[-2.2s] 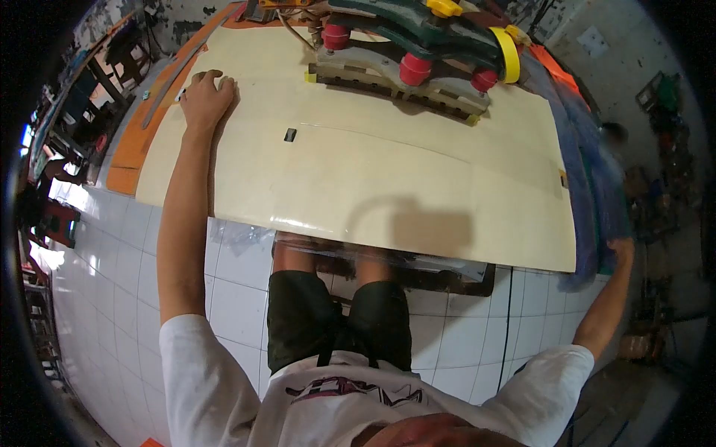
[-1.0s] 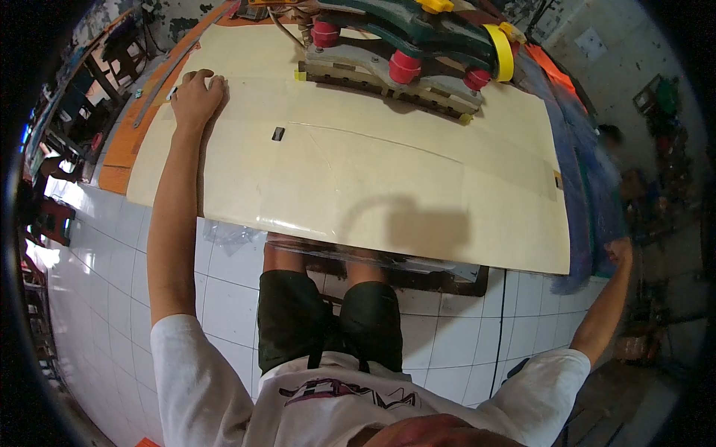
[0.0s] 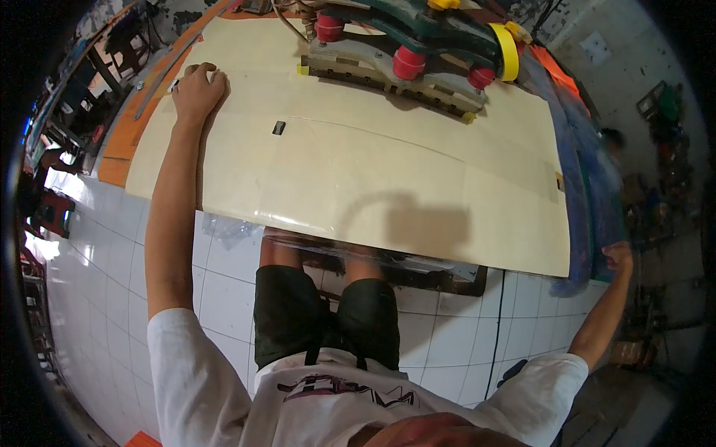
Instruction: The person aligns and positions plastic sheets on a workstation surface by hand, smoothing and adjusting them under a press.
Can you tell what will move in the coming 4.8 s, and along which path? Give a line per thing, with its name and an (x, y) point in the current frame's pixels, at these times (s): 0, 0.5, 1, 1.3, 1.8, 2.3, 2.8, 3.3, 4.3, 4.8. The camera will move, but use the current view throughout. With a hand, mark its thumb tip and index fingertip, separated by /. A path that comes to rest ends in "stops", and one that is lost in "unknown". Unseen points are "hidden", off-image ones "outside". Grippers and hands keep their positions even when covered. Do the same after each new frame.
long clear plastic strip: hidden hidden (604, 188) (619, 187) (595, 180) (438, 260) (426, 263) (384, 269) (355, 249) (351, 242)
left hand: (217, 74)/(210, 68) (216, 76)/(211, 70) (216, 75)/(211, 69) (217, 72)/(210, 67) (249, 101)/(246, 83) (434, 250)/(461, 218) (406, 236)/(414, 221) (281, 244)/(273, 234) (269, 237)/(266, 230) (265, 234)/(255, 209)
right hand: (605, 250)/(612, 247) (612, 247)/(613, 244) (636, 232)/(637, 232) (669, 206)/(671, 207) (622, 207)/(629, 198) (460, 243)/(472, 211) (452, 275)/(465, 251) (492, 276)/(492, 252) (461, 239)/(473, 210) (469, 218)/(478, 192)

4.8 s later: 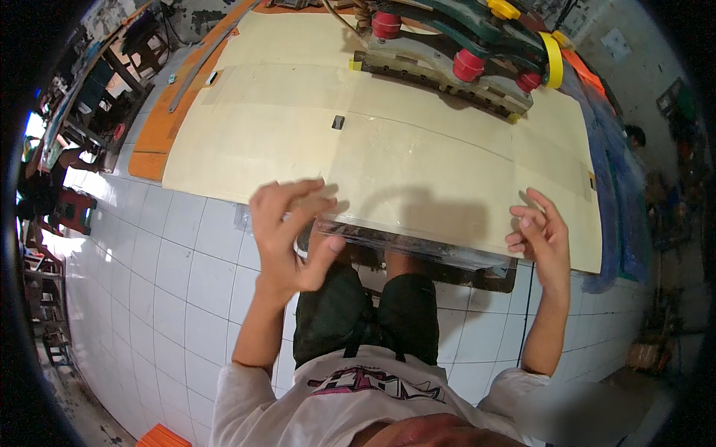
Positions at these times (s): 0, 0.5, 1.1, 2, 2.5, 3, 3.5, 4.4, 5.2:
long clear plastic strip: (423, 237) (433, 121) (433, 117) stops
left hand: (343, 229)/(331, 203) (355, 90)/(358, 84) (352, 97)/(357, 88) (354, 93)/(358, 85) (353, 94)/(357, 86) (353, 92)/(357, 84) stops
right hand: (524, 215)/(528, 191) (516, 151)/(515, 149) (512, 145)/(508, 141) stops

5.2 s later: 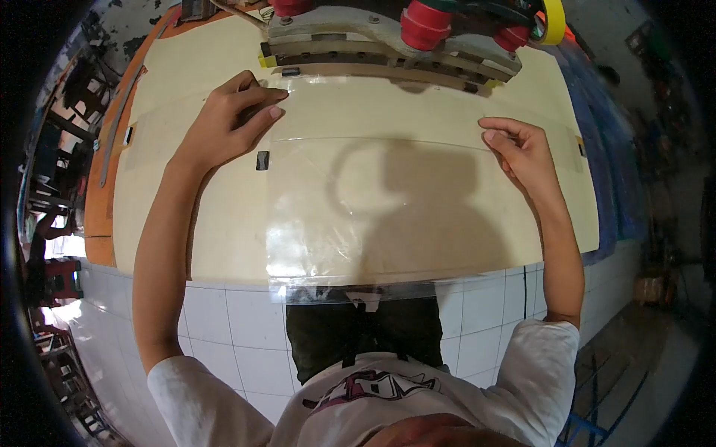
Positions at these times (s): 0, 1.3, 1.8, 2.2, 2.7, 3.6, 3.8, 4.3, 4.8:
long clear plastic strip: (383, 110) (383, 107) (387, 112) (387, 112) (387, 112) (387, 112) (387, 112) (384, 115) (395, 156)
wide clear plastic sheet: (377, 215) (377, 215) (377, 215) (377, 215) (377, 215) (377, 215) (377, 215) (377, 215) (384, 201)
left hand: (276, 109)/(278, 95) (253, 112)/(261, 103) (176, 231)/(175, 225) (169, 241)/(173, 243) stops
right hand: (486, 135)/(481, 127) (499, 134)/(491, 130) (563, 219)/(558, 213) (572, 225)/(566, 220) (573, 228)/(566, 223) (584, 189)/(586, 179) (574, 161)/(586, 159) (570, 156)/(576, 152) (637, 246)/(644, 235)

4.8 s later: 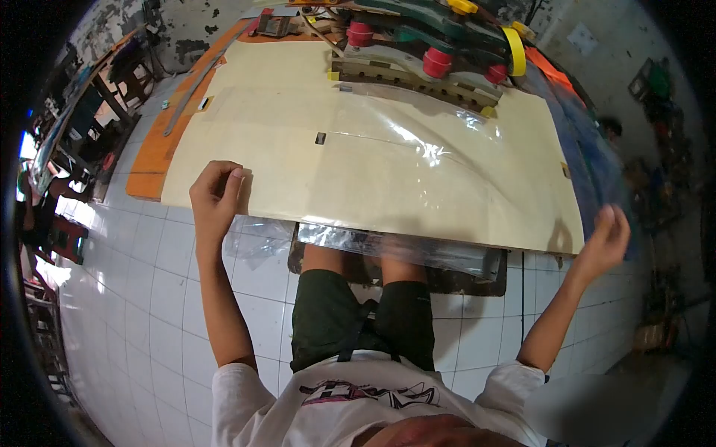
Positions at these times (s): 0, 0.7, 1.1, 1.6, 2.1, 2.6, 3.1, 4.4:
long clear plastic strip: (414, 125) (406, 128) (422, 138) (447, 154) (441, 154) (387, 188) (453, 274) (409, 145)
wide clear plastic sheet: (401, 192) (394, 195) (409, 209) (426, 232) (422, 230) (401, 250) (420, 321) (407, 216)
left hand: (238, 171)/(238, 171) (241, 167)/(241, 167) (310, 115)/(308, 78) (329, 115)/(324, 120) (298, 112)/(293, 115) (379, 151)/(383, 143) (518, 218)/(554, 198) (320, 104)/(310, 107)
right hand: (606, 214)/(613, 209) (494, 163)/(499, 149) (549, 165)/(550, 159) (602, 185)/(591, 189) (595, 194)/(586, 189) (536, 263)/(522, 231) (535, 296)/(532, 295) (507, 144)/(509, 147)

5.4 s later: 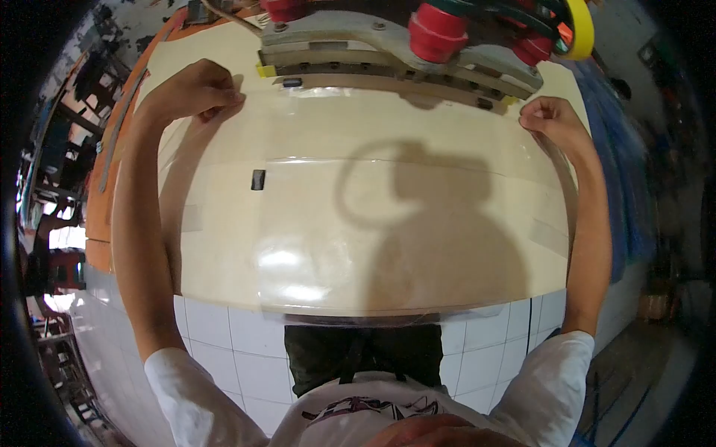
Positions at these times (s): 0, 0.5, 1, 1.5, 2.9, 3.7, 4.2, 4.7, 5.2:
long clear plastic strip: (383, 125) (387, 120) (386, 119) (387, 121) (387, 128) (390, 126) (394, 122) stops
wide clear plastic sheet: (383, 240) (385, 237) (385, 236) (384, 238) (386, 240) (387, 238) (386, 234) (386, 228) (385, 226)

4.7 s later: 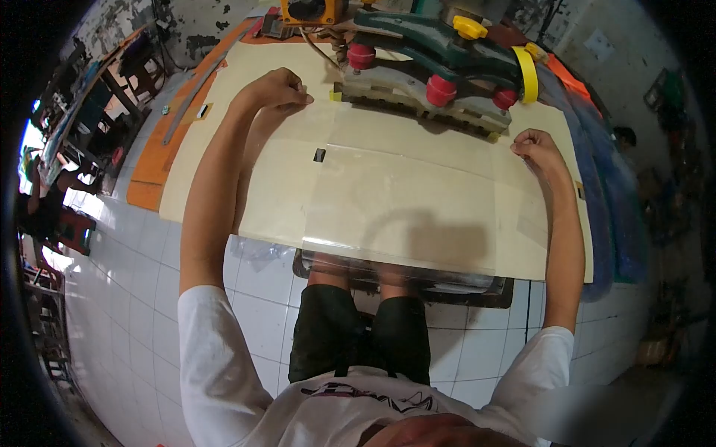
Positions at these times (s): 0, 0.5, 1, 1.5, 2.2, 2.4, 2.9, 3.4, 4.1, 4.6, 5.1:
long clear plastic strip: (418, 136) (417, 137) (416, 137) (415, 137) (415, 137) (415, 137) (415, 137) (415, 137) (415, 135) (420, 160) (423, 160)
wide clear plastic sheet: (403, 216) (402, 215) (402, 214) (404, 212) (404, 212) (404, 212) (404, 212) (404, 212) (406, 207) (401, 234) (402, 229)
left hand: (310, 100)/(293, 100) (309, 102)/(292, 103) (309, 101)/(293, 102) (281, 101)/(274, 87) (214, 163)/(218, 162) (214, 163)/(218, 161) (213, 167)/(217, 164) (213, 170)/(216, 169) stops
right hand: (513, 146)/(517, 142) (513, 147)/(516, 143) (513, 147)/(517, 143) (543, 152)/(541, 154) (567, 249)/(566, 248) (569, 249)/(568, 249) (567, 249)/(566, 249) (568, 233)/(567, 232) (519, 156)/(532, 152) (567, 266)/(573, 259) (502, 204)/(510, 174)

